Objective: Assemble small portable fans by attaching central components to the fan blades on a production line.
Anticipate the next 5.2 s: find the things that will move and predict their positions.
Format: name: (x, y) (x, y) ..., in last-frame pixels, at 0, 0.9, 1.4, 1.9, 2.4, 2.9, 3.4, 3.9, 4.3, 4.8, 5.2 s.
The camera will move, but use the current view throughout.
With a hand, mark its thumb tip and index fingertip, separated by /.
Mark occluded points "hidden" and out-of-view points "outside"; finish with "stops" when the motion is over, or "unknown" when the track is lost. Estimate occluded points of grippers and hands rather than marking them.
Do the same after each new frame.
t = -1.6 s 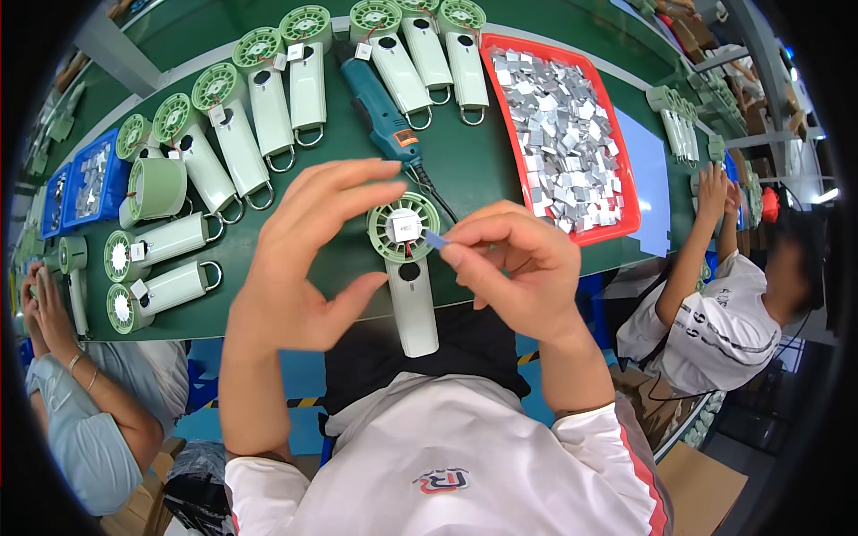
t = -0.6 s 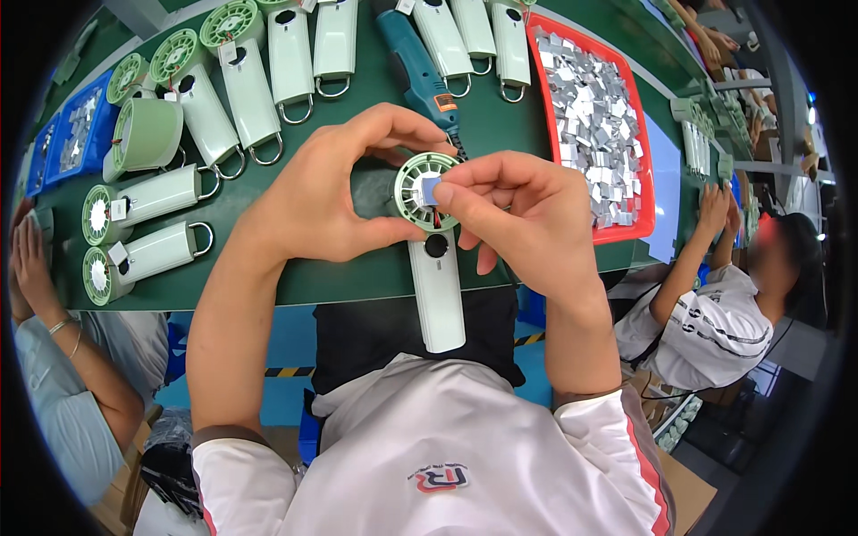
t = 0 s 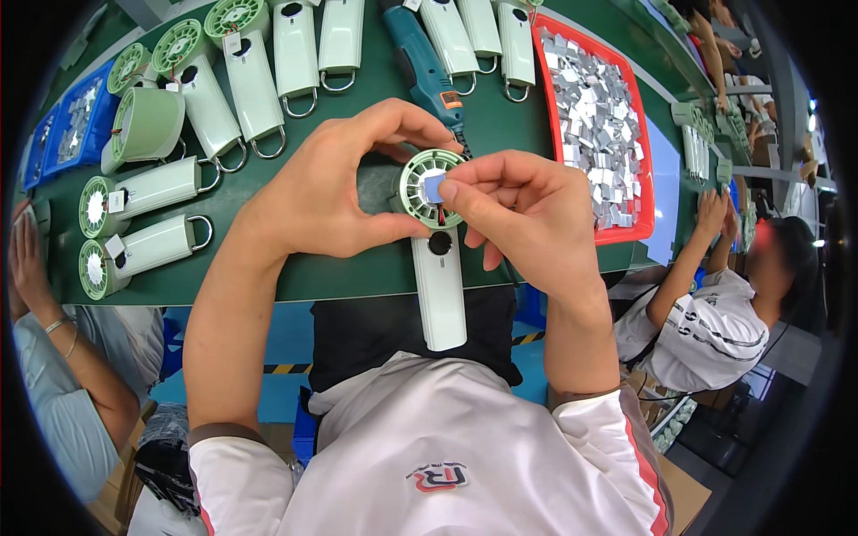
mint green handheld fan: (438, 244) (438, 244) (437, 244) (437, 243) (436, 244) (437, 243) (436, 243) (435, 242) (417, 242) (414, 239) (428, 242)
round silver metal disc: hidden hidden hidden hidden hidden hidden hidden hidden (589, 220) (569, 219) (577, 219)
left hand: (417, 228)/(444, 140) (413, 227)/(421, 169) (412, 233)/(425, 183) (410, 225)/(429, 184) (412, 233)/(425, 187) (409, 229)/(426, 182) (408, 230)/(425, 180) (408, 233)/(420, 181) (394, 233)/(398, 178) (387, 230)/(390, 177) (403, 230)/(411, 181)
right hand: (443, 188)/(446, 182) (446, 188)/(449, 181) (447, 188)/(450, 184) (452, 183)/(456, 182) (471, 188)/(464, 167) (465, 194)/(446, 178) (470, 192)/(451, 178) (475, 198)/(458, 180) (451, 212)/(443, 193) (561, 216)/(567, 202) (576, 213)/(580, 208)

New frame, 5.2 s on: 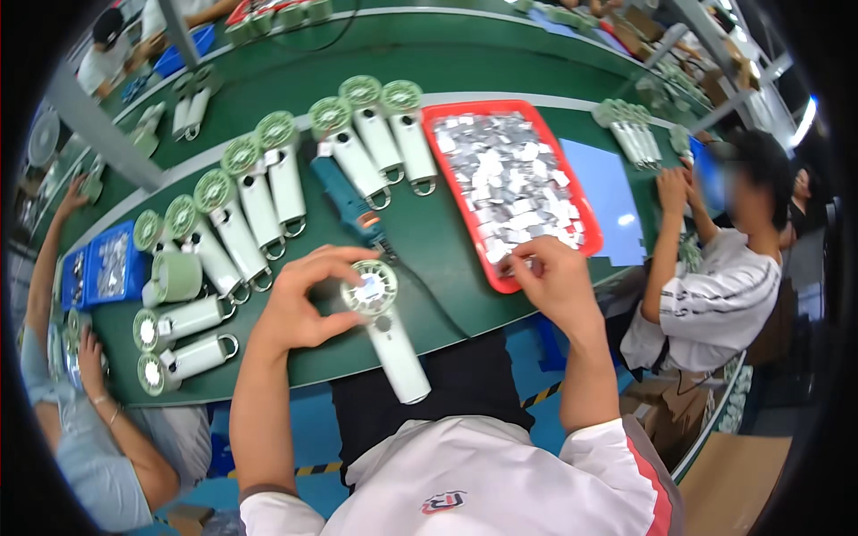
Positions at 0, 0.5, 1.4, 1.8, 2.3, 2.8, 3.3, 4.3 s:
round silver metal disc: (507, 267) (482, 269) (435, 273) (417, 264) (378, 282) (373, 285) (374, 284) (369, 290)
left hand: (366, 322)/(359, 286) (364, 326)/(358, 289) (368, 320)/(360, 271) (369, 320)/(365, 256) (371, 323)/(362, 247) (374, 323)/(366, 246) (373, 322)/(367, 245) (367, 326)/(353, 271)
right hand: (512, 261)/(514, 255) (451, 278)/(439, 261) (450, 287)/(439, 270) (435, 274)/(420, 255) (396, 293)/(375, 275) (392, 293)/(368, 278) (394, 293)/(370, 280) (407, 275)/(385, 258)

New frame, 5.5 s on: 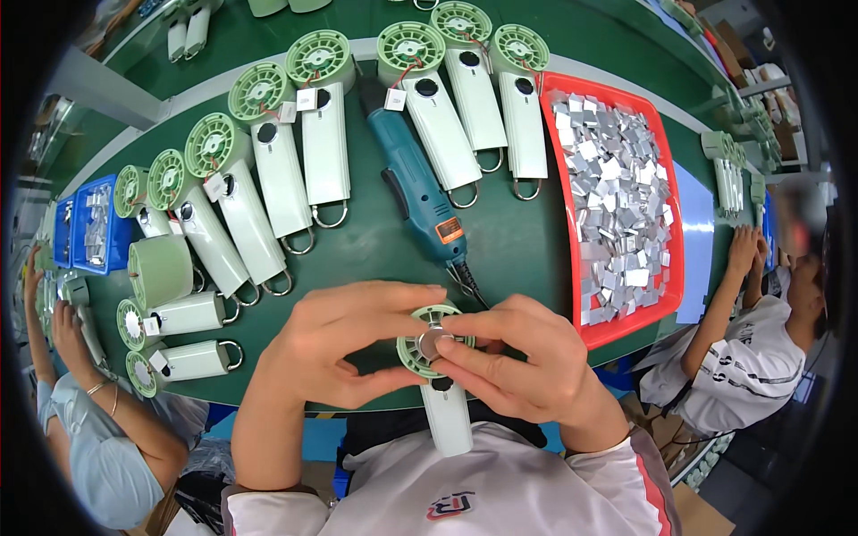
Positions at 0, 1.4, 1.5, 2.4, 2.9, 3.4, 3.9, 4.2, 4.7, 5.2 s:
mint green handheld fan: (441, 379) (439, 381) (441, 381) (463, 396) (478, 400) (465, 393) (460, 394) (455, 399) (454, 393) (453, 391)
left hand: (423, 377)/(428, 326) (424, 365)/(435, 318) (425, 365)/(435, 319) (412, 352)/(432, 317) (410, 351)/(426, 320) (413, 356)/(431, 320) (411, 351)/(435, 322) (415, 353)/(436, 327) (416, 349)/(436, 316) (413, 345)/(430, 310)
right hand: (444, 364)/(439, 343) (456, 351)/(443, 335) (456, 350)/(444, 333) (470, 332)/(451, 325) (460, 329)/(456, 324) (448, 336)/(445, 328) (448, 337)/(443, 328) (456, 353)/(453, 343) (457, 349)/(449, 340) (429, 407)/(473, 383)

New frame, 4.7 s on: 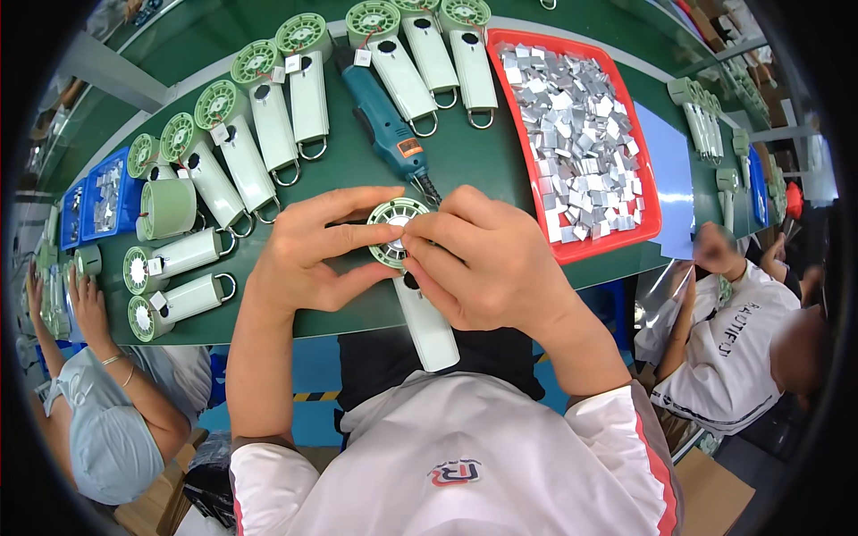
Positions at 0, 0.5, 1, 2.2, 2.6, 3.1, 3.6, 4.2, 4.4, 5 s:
mint green handheld fan: (414, 281) (414, 264) (402, 243) (338, 53) outside outside outside stops
round silver metal disc: (398, 234) (403, 235) (402, 232) outside hidden hidden hidden hidden hidden hidden
mint green handheld fan with loose wired chip: (164, 212) (164, 212) (164, 212) (164, 212) (164, 212) (164, 212) (164, 212) (167, 213) (154, 181) (436, 292)
left hand: (390, 269)/(401, 226) (388, 268)/(398, 225) (387, 263)/(393, 222) (304, 184)/(318, 180) (384, 237)/(372, 233) (409, 247)/(367, 256) (421, 231)/(387, 241) (405, 212)/(418, 171) (399, 210)/(406, 181) (349, 257)/(366, 244)
right hand: (425, 261)/(414, 245) (407, 330)/(446, 299) (397, 312)/(439, 306) (288, 97)/(352, 77) (261, 1)/outside outside (165, 202)/(164, 122) (191, 229)/(190, 178) (185, 203)/(192, 139) (509, 256)/(459, 214)

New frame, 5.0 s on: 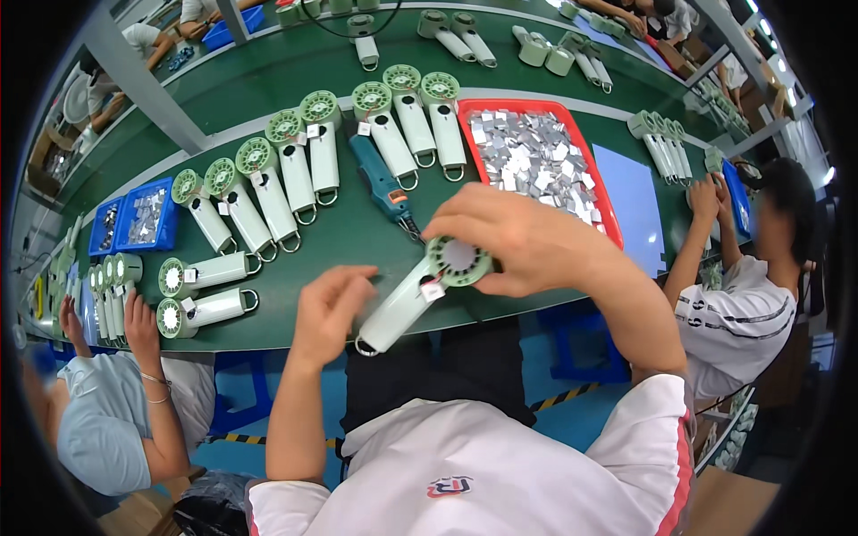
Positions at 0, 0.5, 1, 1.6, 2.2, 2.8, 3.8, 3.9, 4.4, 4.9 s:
mint green handheld fan with loose wired chip: (420, 292) (383, 298) (382, 295) (392, 282) stops
left hand: (355, 277)/(370, 271) (398, 324)/(377, 292) (390, 313)/(368, 281) (288, 290)/(302, 281) (280, 286)/(295, 283) (282, 284)/(297, 283) (287, 281)/(302, 283) unknown
right hand: (479, 269)/(434, 231) (414, 259)/(359, 257) (390, 280)/(357, 245) (632, 292)/(642, 270) (623, 296)/(634, 280) (627, 293)/(633, 279) (633, 287)/(638, 281) (631, 288)/(637, 280) (629, 290)/(633, 281) (634, 279)/(637, 273)

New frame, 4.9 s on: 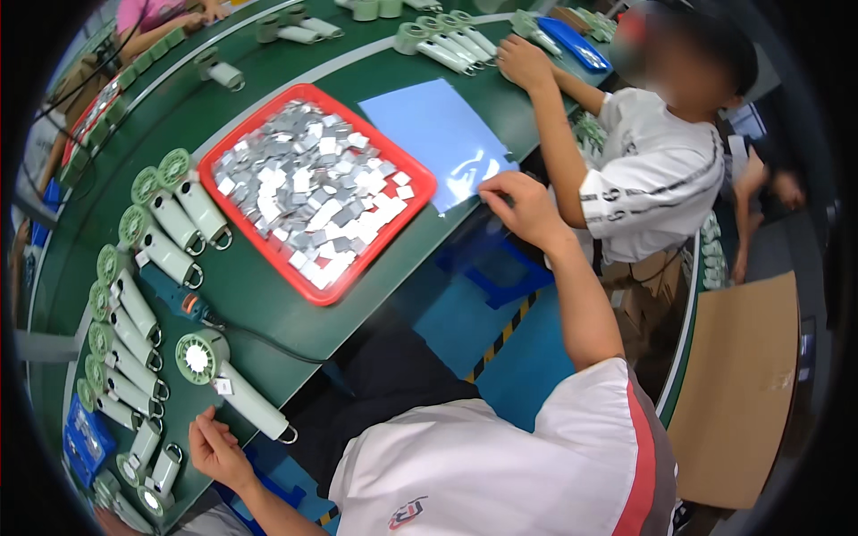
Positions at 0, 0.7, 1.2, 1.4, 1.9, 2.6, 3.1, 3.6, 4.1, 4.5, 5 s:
small blue square pad: hidden (259, 401) (249, 417) (253, 414) (245, 402) (223, 335) (214, 344) stops
left hand: (198, 418)/(209, 409) (226, 417)/(267, 422) (244, 419)/(249, 419) (246, 421)/(244, 418) (243, 412)/(236, 408) (225, 385)/(180, 320) (226, 373)/(175, 312) (227, 374)/(176, 312) (226, 372)/(192, 341) (227, 373)/(199, 359) (226, 374)/(200, 363)
right hand: (487, 196)/(485, 189) (291, 390)/(257, 389) (274, 419)/(242, 420) (270, 406)/(236, 398) (259, 400)/(242, 396) (234, 337)/(227, 330) (215, 344)/(217, 335) (207, 348)/(216, 338) (207, 349)/(218, 340) (209, 348)/(219, 340) (208, 345)/(221, 333)

